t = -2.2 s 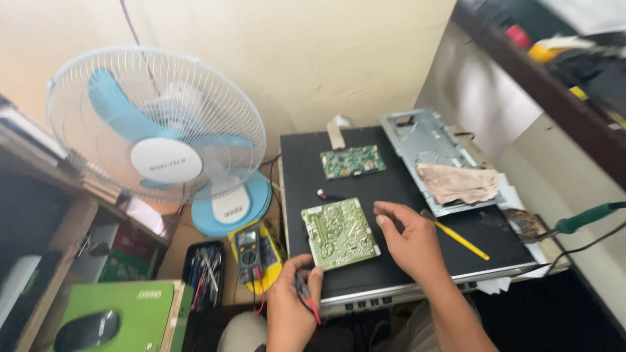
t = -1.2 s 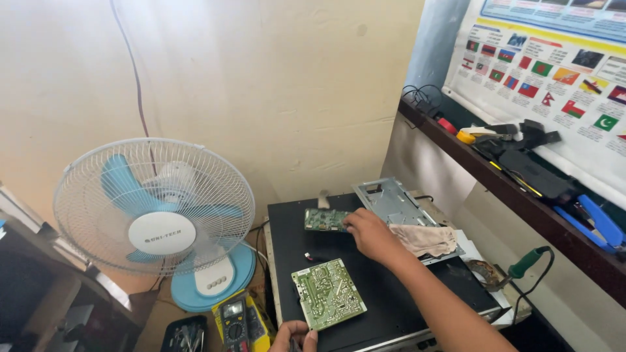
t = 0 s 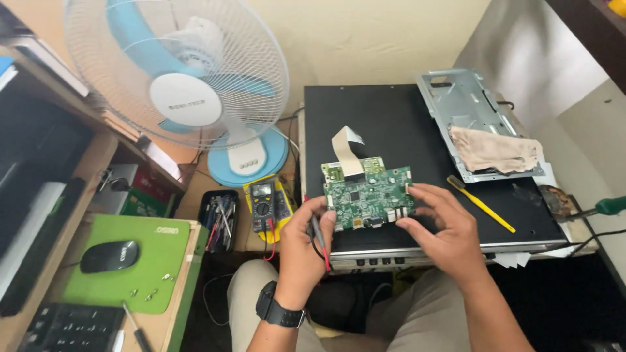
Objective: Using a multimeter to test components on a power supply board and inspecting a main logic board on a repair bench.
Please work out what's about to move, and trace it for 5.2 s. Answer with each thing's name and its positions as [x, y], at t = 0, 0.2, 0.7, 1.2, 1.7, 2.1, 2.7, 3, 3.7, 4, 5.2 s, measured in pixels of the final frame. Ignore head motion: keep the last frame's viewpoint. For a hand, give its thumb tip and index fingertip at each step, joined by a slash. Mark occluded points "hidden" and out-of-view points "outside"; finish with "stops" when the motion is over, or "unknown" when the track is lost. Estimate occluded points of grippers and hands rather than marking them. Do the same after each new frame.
red and black multimeter probes: [318, 234] [318, 238] [311, 236] [307, 234] [301, 234] stops
left hand: [332, 215]/[328, 202] [334, 217]/[329, 206] [327, 217]/[319, 192] [322, 215]/[321, 193] [318, 215]/[319, 193] stops
right hand: [401, 222]/[408, 190] [401, 222]/[409, 193] [393, 230]/[396, 194] [391, 233]/[394, 194] [392, 233]/[393, 195] [392, 233]/[393, 195] [392, 232]/[393, 195] [391, 233]/[392, 195] [391, 232]/[408, 183] stops

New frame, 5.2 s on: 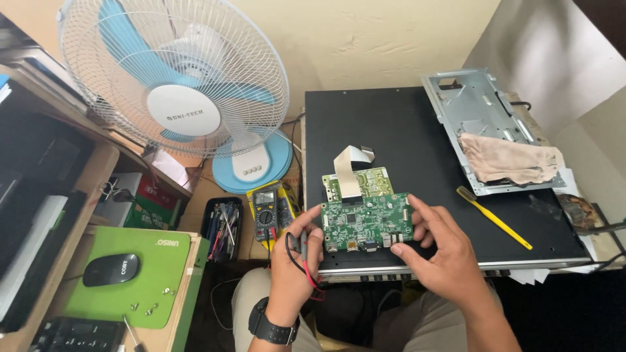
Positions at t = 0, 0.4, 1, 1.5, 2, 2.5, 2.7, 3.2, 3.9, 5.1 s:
right hand: [396, 246]/[409, 197] [396, 248]/[409, 198] [397, 247]/[410, 198] [397, 247]/[410, 198] [400, 247]/[410, 198] [400, 247]/[412, 196] [400, 246]/[414, 196] [401, 244]/[407, 223] [403, 245]/[407, 235] [418, 232]/[422, 221]

